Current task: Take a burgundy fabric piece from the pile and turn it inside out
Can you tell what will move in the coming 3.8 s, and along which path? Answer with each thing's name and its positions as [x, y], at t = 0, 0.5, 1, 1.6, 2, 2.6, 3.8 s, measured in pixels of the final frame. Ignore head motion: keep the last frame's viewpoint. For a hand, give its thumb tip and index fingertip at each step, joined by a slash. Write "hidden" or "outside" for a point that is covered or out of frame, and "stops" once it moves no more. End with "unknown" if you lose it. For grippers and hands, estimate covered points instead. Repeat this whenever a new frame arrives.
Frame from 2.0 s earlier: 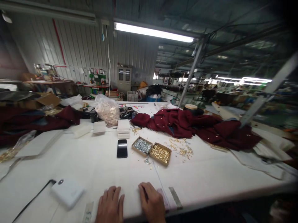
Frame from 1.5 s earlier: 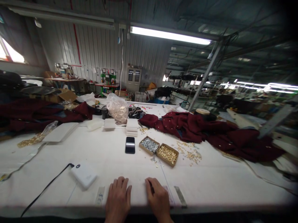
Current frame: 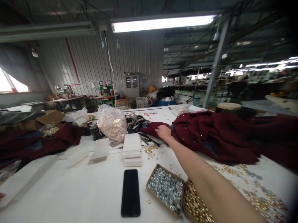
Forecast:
burgundy fabric piece with denim lining: [154, 129] [167, 118] [186, 153] hidden outside hidden outside
right hand: [156, 129]/[158, 130] [182, 108]/[182, 113] outside/[288, 141] unknown

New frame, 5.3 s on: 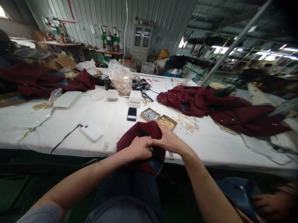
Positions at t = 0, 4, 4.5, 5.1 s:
burgundy fabric piece with denim lining: [141, 144] [150, 131] [145, 134] [147, 132]
left hand: [152, 150]/[153, 147] [138, 127]/[136, 129] [136, 129]/[133, 131] [137, 125]/[134, 127]

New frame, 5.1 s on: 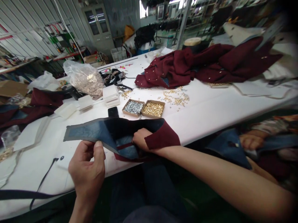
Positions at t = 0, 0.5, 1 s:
burgundy fabric piece with denim lining: [127, 138] [132, 137] [132, 144]
left hand: [101, 142]/[100, 146] [109, 137]/[109, 141] [109, 138]/[109, 143]

